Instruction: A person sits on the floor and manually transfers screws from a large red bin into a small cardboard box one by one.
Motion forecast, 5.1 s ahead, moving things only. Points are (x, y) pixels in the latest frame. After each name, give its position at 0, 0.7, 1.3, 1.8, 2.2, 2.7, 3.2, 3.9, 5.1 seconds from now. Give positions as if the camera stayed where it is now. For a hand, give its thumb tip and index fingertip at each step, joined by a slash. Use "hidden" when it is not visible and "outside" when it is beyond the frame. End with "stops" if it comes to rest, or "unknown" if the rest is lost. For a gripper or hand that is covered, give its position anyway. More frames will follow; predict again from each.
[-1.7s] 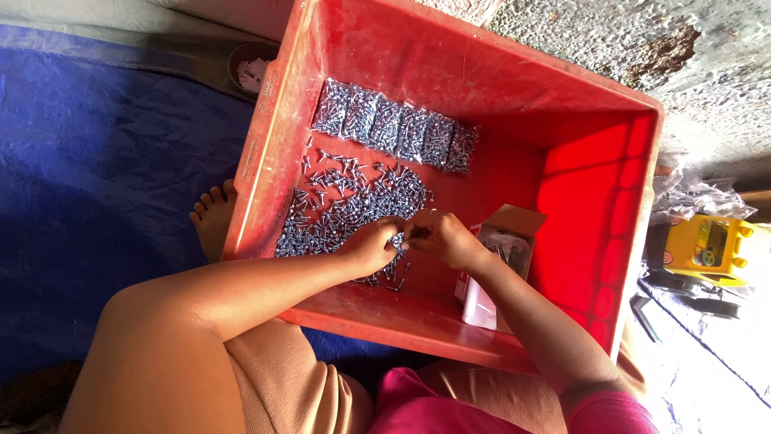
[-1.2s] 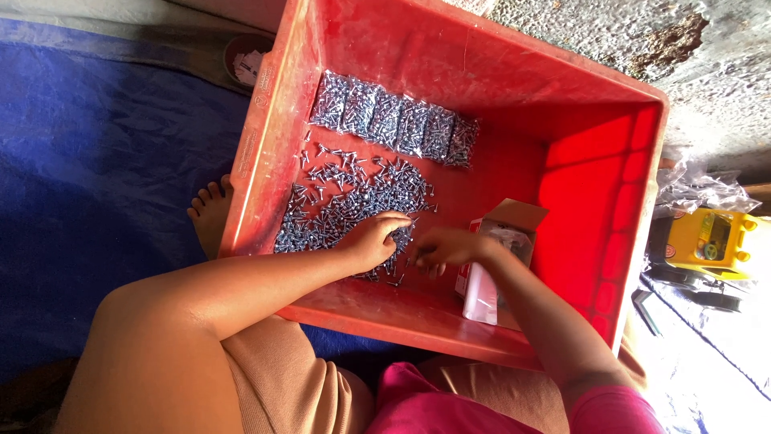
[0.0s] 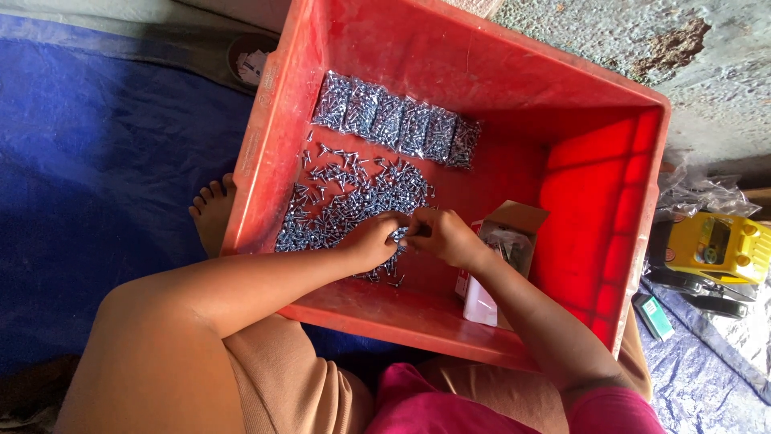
right hand: (405, 243)/(408, 237) (422, 236)/(415, 234) (432, 205)/(423, 208) (422, 231)/(412, 224) (414, 237)/(407, 225) (419, 227)/(414, 220) (416, 241)/(416, 234) (419, 237)/(408, 226) (422, 227)/(417, 222)

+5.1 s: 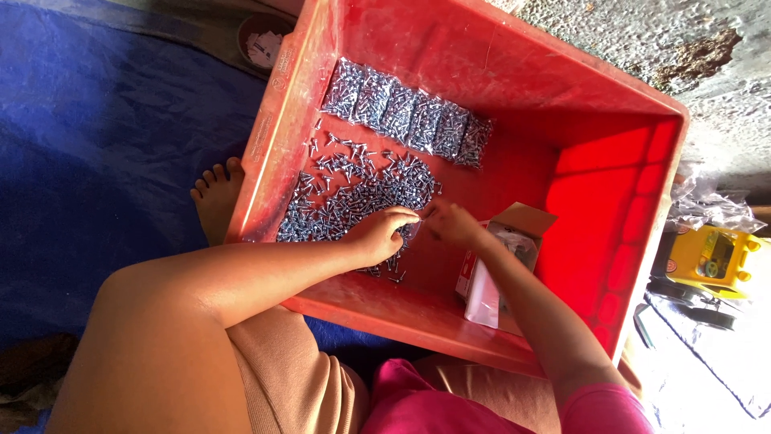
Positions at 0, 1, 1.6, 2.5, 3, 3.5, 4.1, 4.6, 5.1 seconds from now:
right hand: (427, 224)/(422, 219) (431, 230)/(422, 212) (426, 229)/(419, 215) (416, 240)/(414, 234) (418, 222)/(414, 210) (424, 226)/(421, 222) (424, 232)/(414, 226) (440, 211)/(438, 197) (437, 216)/(440, 199)

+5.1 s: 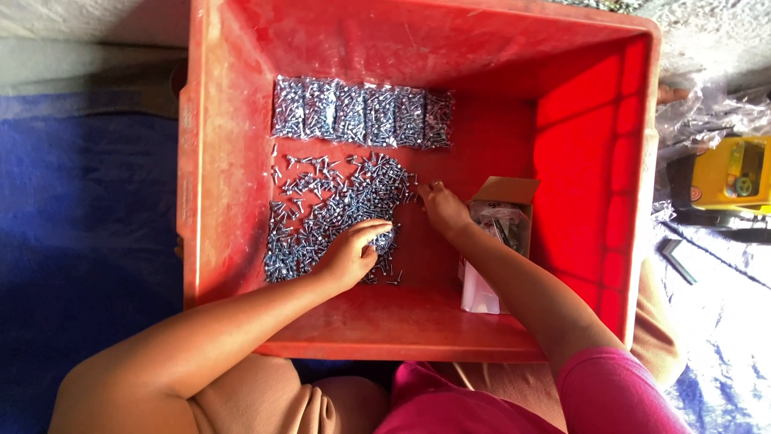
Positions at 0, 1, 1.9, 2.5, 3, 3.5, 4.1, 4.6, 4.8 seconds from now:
right hand: (426, 213)/(426, 195) (399, 235)/(390, 223) (422, 217)/(427, 211) (412, 213)/(404, 208) (393, 242)/(388, 238) (404, 218)/(390, 215) (420, 222)/(424, 216) (416, 230)/(419, 220) (413, 230)/(417, 226)

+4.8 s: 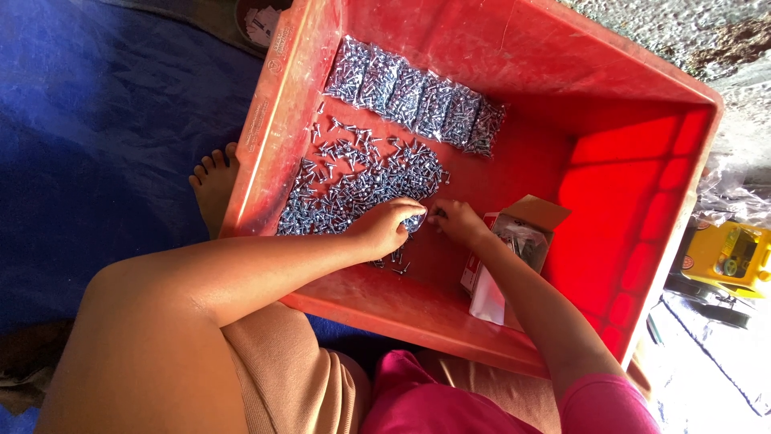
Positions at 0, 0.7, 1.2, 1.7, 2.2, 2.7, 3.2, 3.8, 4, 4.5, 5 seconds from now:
left hand: (400, 228)/(420, 215) (403, 232)/(418, 223) (401, 230)/(408, 230) (400, 227)/(419, 219) (401, 228)/(419, 212) (398, 227)/(420, 209) (399, 229)/(421, 210) (401, 230)/(413, 220) (402, 231)/(413, 220) (398, 226)/(419, 210) (399, 226)/(421, 209)
right hand: (428, 221)/(433, 218) (432, 212)/(426, 204) (412, 225)/(412, 216) (412, 220)/(414, 217) (418, 218)/(426, 222) (436, 209)/(432, 202) (427, 206)/(429, 199) (427, 225)/(420, 215) (421, 228)/(416, 216) (432, 221)/(428, 207) (438, 207)/(434, 199)

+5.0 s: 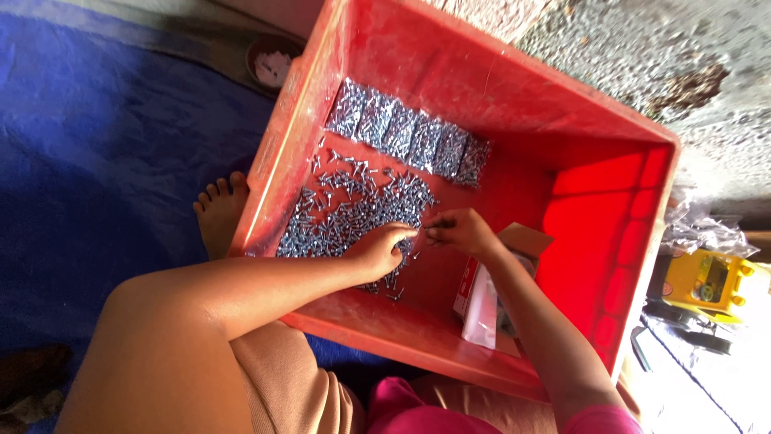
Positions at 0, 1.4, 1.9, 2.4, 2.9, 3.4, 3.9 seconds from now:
right hand: (431, 233)/(427, 226) (419, 258)/(422, 255) (422, 249)/(412, 242) (442, 218)/(436, 206) (436, 234)/(437, 230) (416, 234)/(416, 228) (425, 226)/(418, 221)

